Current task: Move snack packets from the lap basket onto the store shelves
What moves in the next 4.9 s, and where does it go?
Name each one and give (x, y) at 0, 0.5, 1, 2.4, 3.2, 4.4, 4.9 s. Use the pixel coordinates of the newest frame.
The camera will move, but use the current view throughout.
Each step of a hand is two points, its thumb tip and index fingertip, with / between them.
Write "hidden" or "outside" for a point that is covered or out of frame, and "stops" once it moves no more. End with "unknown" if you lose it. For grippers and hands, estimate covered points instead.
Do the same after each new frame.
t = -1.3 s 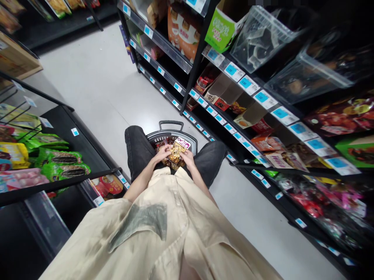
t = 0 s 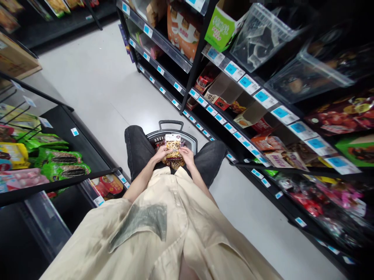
left hand: (174, 151)/(174, 149) (175, 154)/(174, 150) (176, 159)/(176, 149) stops
right hand: (179, 150)/(181, 149) (177, 152)/(180, 150) (178, 151)/(181, 150) outside (205, 181)/(197, 187) (177, 155)/(179, 152) (179, 151)/(180, 151)

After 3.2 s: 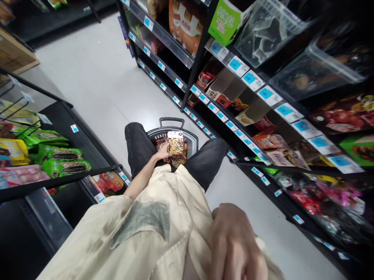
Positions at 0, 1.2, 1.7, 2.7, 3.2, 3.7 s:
left hand: (174, 156)/(175, 144) (176, 155)/(176, 146) (177, 155)/(176, 148) (175, 148)/(176, 145) stops
right hand: (206, 179)/(198, 185) (178, 152)/(179, 150) (180, 149)/(181, 148) (172, 154)/(173, 148) (182, 149)/(182, 147) (182, 148)/(184, 147)

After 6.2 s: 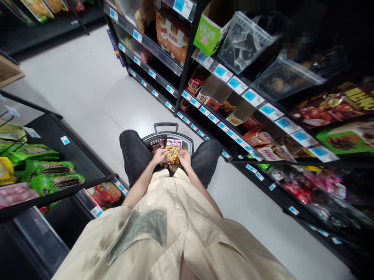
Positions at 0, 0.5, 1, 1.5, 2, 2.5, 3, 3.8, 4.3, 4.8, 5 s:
right hand: (177, 154)/(179, 153) (177, 155)/(176, 152) (183, 158)/(175, 156) (265, 160)/(259, 151) (300, 164)/(293, 150) (298, 157)/(292, 146) (294, 155)/(289, 148) (286, 154)/(284, 153) (249, 149)/(249, 142) (208, 150)/(204, 148) (208, 150)/(204, 148)

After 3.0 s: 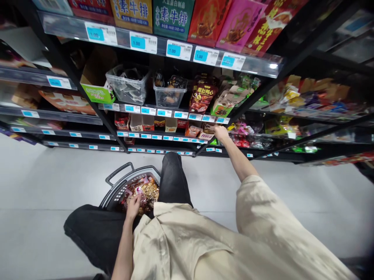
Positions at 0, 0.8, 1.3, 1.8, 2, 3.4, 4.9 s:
clear snack packet with purple and white header: (147, 192) (147, 191) (147, 192) (148, 192) (148, 192) (139, 198) (143, 191)
left hand: (142, 193)/(145, 194) (143, 195)/(145, 197) (146, 200)/(147, 200) unknown
right hand: (215, 131)/(210, 128) (212, 133)/(211, 133) (191, 146)/(188, 141) (168, 167)/(165, 167) (169, 167)/(165, 167) unknown

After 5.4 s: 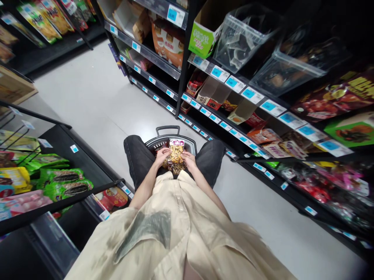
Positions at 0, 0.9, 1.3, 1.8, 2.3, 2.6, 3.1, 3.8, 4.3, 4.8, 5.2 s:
left hand: (172, 152)/(170, 151) (173, 154)/(171, 151) (173, 153)/(171, 151) (176, 157)/(174, 151) (176, 157)/(174, 151) (176, 157)/(174, 152) (176, 158)/(175, 151) (176, 156)/(174, 151) (176, 156)/(174, 150) (176, 156)/(171, 160) (176, 155)/(171, 160)

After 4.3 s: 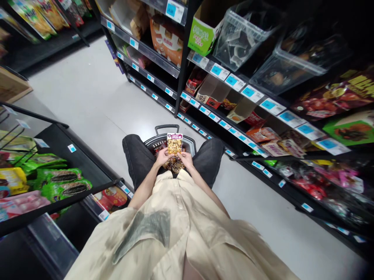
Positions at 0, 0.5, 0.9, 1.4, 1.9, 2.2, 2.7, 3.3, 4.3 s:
clear snack packet with purple and white header: (175, 145) (177, 149) (178, 149) (178, 150) (173, 150) (173, 150) (176, 150) (173, 148) (184, 153)
left hand: (175, 155)/(173, 149) (176, 155)/(171, 159) (175, 154)/(170, 159) (175, 154)/(174, 151) (174, 153)/(173, 152) (174, 154)/(173, 153) (177, 158)/(171, 143) (176, 160)/(169, 144) (184, 167)/(173, 143)
right hand: (177, 153)/(178, 156) (179, 152)/(181, 154) (179, 153)/(182, 155) (178, 153)/(181, 155) (176, 154)/(176, 152) (179, 151)/(179, 151) (180, 150)/(180, 152) (175, 155)/(178, 147) (184, 165)/(192, 150)

